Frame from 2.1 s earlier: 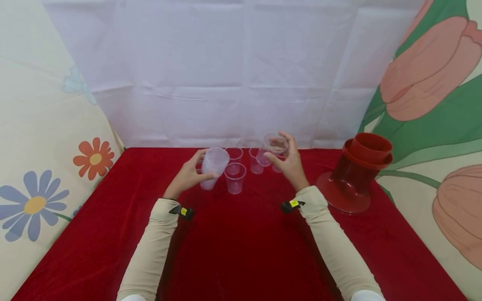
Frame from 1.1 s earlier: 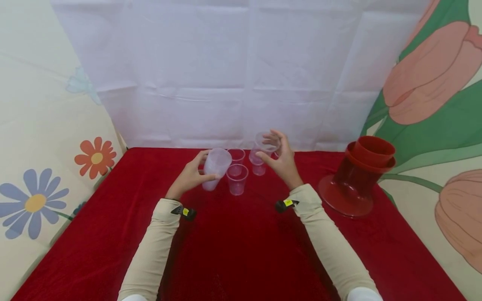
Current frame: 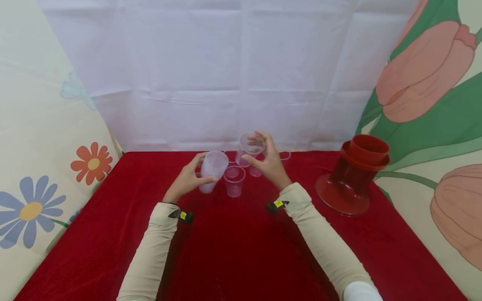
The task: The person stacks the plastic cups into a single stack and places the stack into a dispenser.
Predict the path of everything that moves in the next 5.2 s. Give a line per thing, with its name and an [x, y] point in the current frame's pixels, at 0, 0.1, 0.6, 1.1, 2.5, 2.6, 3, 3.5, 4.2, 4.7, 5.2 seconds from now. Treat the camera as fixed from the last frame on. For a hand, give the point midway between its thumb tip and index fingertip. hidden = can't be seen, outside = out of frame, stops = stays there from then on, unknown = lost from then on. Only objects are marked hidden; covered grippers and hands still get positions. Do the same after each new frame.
clear plastic cup: [249, 149] [248, 149] [246, 149] [242, 145] [232, 143] [231, 144] [225, 148] [222, 152] [221, 154] [220, 159] [218, 162]
right hand: [252, 145] [251, 145] [249, 144] [245, 141] [234, 140] [232, 140] [227, 144] [224, 148] [224, 150] [222, 155] [220, 157]

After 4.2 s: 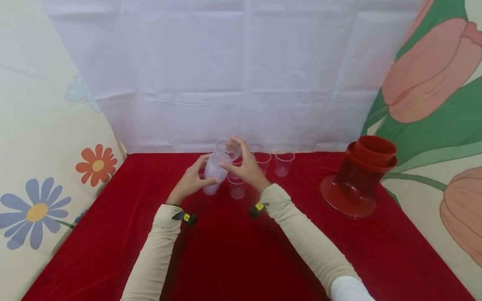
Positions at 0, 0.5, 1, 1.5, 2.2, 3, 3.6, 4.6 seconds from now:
clear plastic cup: [224, 156] [223, 161] [222, 164] [220, 166] hidden hidden hidden hidden
right hand: [227, 151] [225, 156] [223, 159] [224, 161] [226, 162] [243, 162] [245, 163] [245, 172]

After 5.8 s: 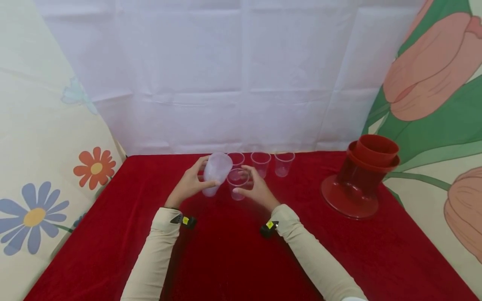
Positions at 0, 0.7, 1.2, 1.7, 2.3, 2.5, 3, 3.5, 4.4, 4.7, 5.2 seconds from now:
clear plastic cup: [238, 184] [239, 183] [242, 181] [244, 178] [247, 175] [247, 174] [249, 169] [252, 165] [255, 160] [256, 158] [256, 156]
right hand: [240, 179] [239, 179] [245, 175] [247, 172] [250, 170] [250, 168] [253, 165] [255, 162] [259, 155] [260, 154] [261, 151]

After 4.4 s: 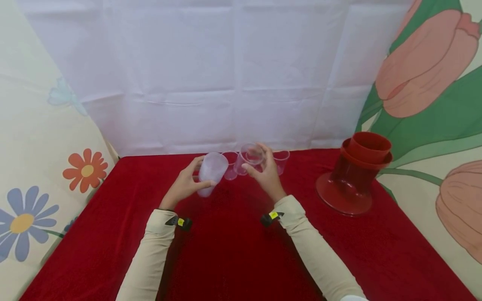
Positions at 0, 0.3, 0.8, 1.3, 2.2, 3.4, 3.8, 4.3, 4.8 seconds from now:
clear plastic cup: [249, 160] [250, 158] [249, 155] [248, 152] [245, 152] [240, 149] [236, 149] [232, 150] [228, 152]
right hand: [253, 155] [254, 153] [254, 150] [254, 149] [250, 147] [244, 145] [241, 144] [237, 145] [233, 148]

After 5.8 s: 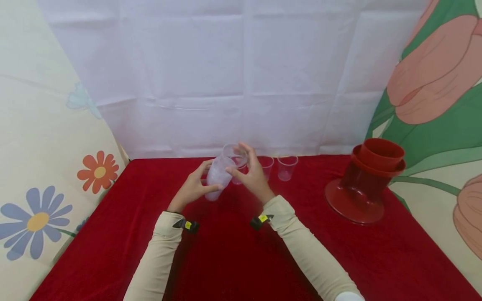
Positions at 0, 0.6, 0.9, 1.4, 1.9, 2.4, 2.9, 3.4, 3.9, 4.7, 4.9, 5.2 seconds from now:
clear plastic cup: [230, 161] [228, 164] [226, 166] [225, 168] [224, 170] [223, 171] [222, 171] hidden hidden hidden hidden hidden
right hand: [235, 156] [233, 160] [231, 162] [229, 164] [228, 167] [228, 170] [230, 169] [239, 162] [244, 161] [251, 158] [253, 157] [256, 155]

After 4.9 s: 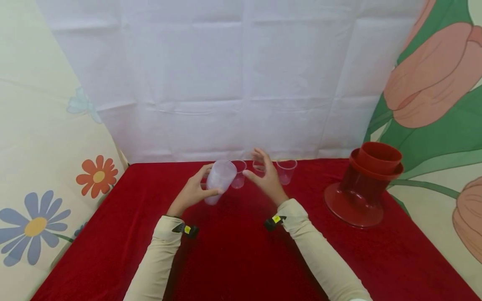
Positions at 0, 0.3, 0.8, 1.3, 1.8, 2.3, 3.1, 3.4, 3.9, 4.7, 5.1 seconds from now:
right hand: [252, 161] [255, 159] [257, 158] [262, 157] [267, 157] [273, 154] [282, 153] [285, 154] [288, 153] [293, 153] [295, 155]

